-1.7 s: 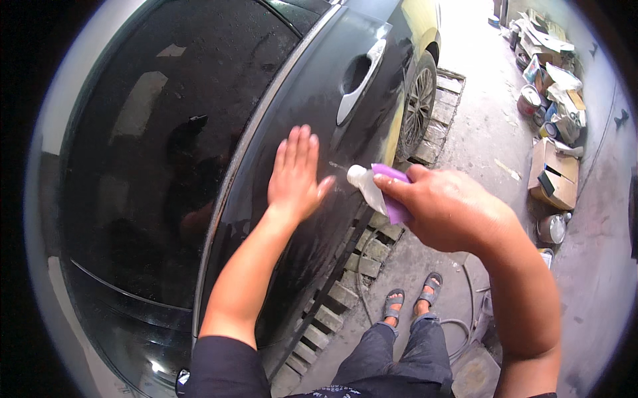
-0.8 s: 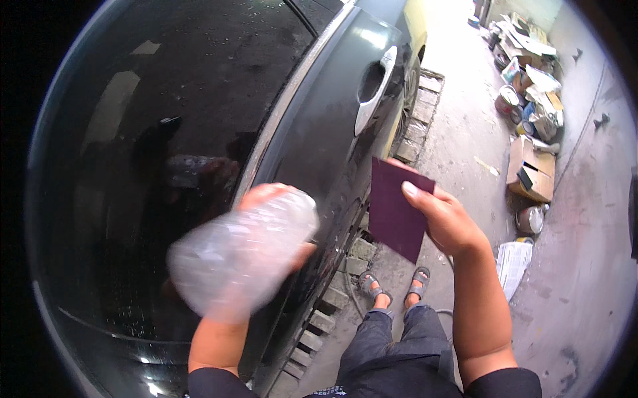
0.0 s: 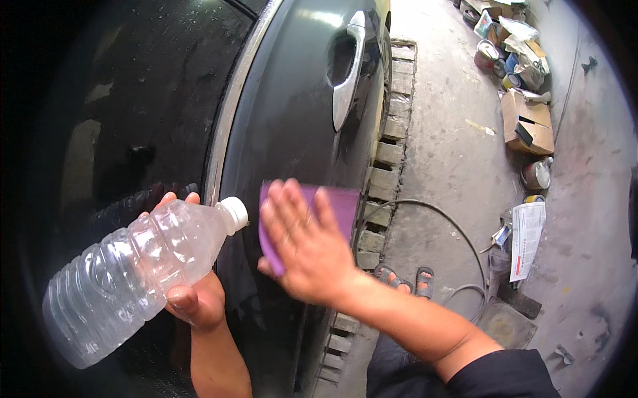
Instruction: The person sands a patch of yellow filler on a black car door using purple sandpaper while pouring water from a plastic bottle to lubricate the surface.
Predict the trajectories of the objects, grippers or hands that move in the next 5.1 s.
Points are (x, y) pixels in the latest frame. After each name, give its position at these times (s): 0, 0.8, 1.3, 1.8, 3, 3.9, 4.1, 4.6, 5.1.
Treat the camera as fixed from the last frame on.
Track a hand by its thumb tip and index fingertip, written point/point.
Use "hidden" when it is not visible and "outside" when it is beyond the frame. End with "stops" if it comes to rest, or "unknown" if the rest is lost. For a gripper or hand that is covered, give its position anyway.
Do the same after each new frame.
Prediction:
purple sandpaper sheet: (307, 225) (329, 167) (309, 234) (312, 196) (316, 195) (316, 186) (309, 243) (312, 191) (303, 203)
left hand: (171, 294)/(141, 204) (186, 288)/(153, 194) (175, 297)/(146, 201) (179, 298)/(144, 197) (188, 293)/(152, 196) (183, 297)/(146, 200) unknown
right hand: (263, 264)/(269, 204) (272, 188)/(301, 131) (256, 266)/(275, 205) (254, 229)/(278, 164) (261, 226)/(285, 165) (259, 214)/(288, 155) (258, 271)/(278, 213) (259, 224)/(278, 161) (252, 237)/(267, 173)

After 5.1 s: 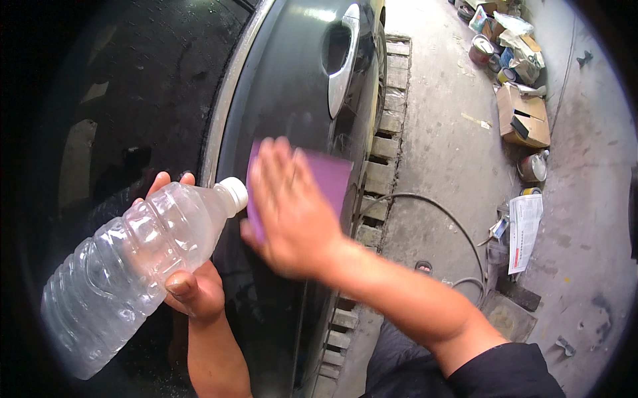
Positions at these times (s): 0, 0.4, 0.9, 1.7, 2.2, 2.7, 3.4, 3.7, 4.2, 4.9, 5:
purple sandpaper sheet: (297, 191) (293, 224) (306, 223) (318, 169) (296, 202) (295, 200) (303, 158) (286, 238) (311, 156) (311, 174) (315, 152)
left hand: (173, 282)/(140, 187) (164, 285)/(132, 191) (178, 284)/(133, 191) (185, 279)/(143, 183) (175, 291)/(134, 193) (179, 288)/(137, 190) (174, 294)/(137, 192) (173, 292)/(136, 194) (183, 287)/(141, 190) (184, 283)/(144, 186) (187, 281)/(146, 188)
right hand: (245, 227)/(260, 162) (247, 265)/(253, 203) (256, 261)/(270, 195) (260, 196)/(292, 136) (240, 234)/(263, 170) (243, 221)/(265, 157) (241, 198)/(269, 133) (234, 257)/(250, 192) (249, 201)/(279, 138) (253, 199)/(291, 136) (251, 183)/(291, 125)

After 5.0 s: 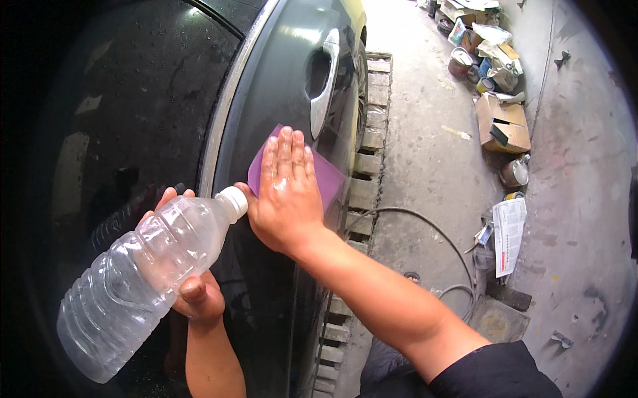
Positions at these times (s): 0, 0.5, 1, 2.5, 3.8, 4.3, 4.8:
purple sandpaper sheet: (295, 173) (291, 233) (292, 188) (287, 183) (270, 235) (267, 297) (277, 288)
left hand: (187, 286)/(147, 205) (186, 291)/(144, 209) (187, 288)/(145, 204) (183, 287)/(139, 204) (181, 283)/(133, 208) (174, 282)/(130, 207) (171, 279)/(133, 208)
right hand: (239, 203)/(274, 149) (241, 247)/(267, 189) (241, 201)/(274, 150) (248, 217)/(254, 164) (237, 275)/(236, 218) (247, 326)/(230, 286) (250, 310)/(238, 262)

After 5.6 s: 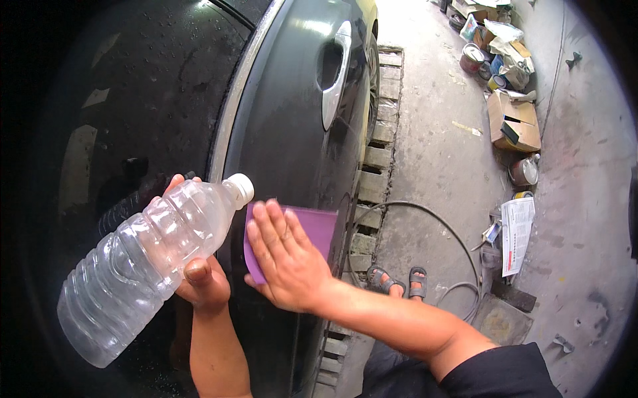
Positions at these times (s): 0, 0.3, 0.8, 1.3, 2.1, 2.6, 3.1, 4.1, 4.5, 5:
purple sandpaper sheet: (289, 243) (309, 182) (300, 231) (311, 166) (293, 193) (296, 213) (317, 150) (314, 147) (314, 150) (293, 232)
right hand: (252, 260)/(259, 203) (257, 223)/(273, 169) (256, 255)/(267, 198) (258, 205)/(276, 150) (244, 224)/(263, 168) (252, 233)/(266, 176) (264, 175)/(289, 127) (261, 164)/(297, 120) (260, 164)/(297, 123) (254, 247)/(263, 193)

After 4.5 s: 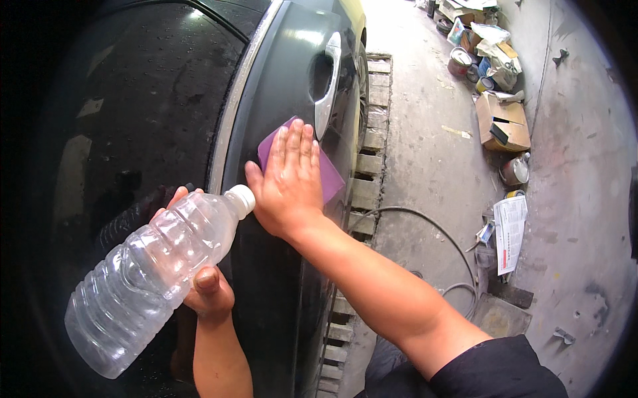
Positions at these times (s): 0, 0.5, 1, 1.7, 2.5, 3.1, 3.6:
clear plastic water bottle: (153, 276) (148, 280) (151, 276) (148, 277) (145, 273) (313, 348) (366, 303)
purple sandpaper sheet: (301, 163) (284, 243) (293, 182) (288, 231) (291, 305) (354, 337) (371, 304)
left hand: (201, 277)/(156, 205) (194, 277)/(152, 209) (197, 276)/(151, 203) (194, 274)/(150, 206) (197, 269)/(148, 207) (303, 316)/(287, 301) (298, 285)/(272, 252)
right hand: (250, 179)/(284, 137) (247, 260)/(253, 207) (253, 215)/(263, 159) (255, 250)/(256, 199) (282, 341)/(260, 302) (343, 319)/(314, 286) (345, 294)/(335, 257)

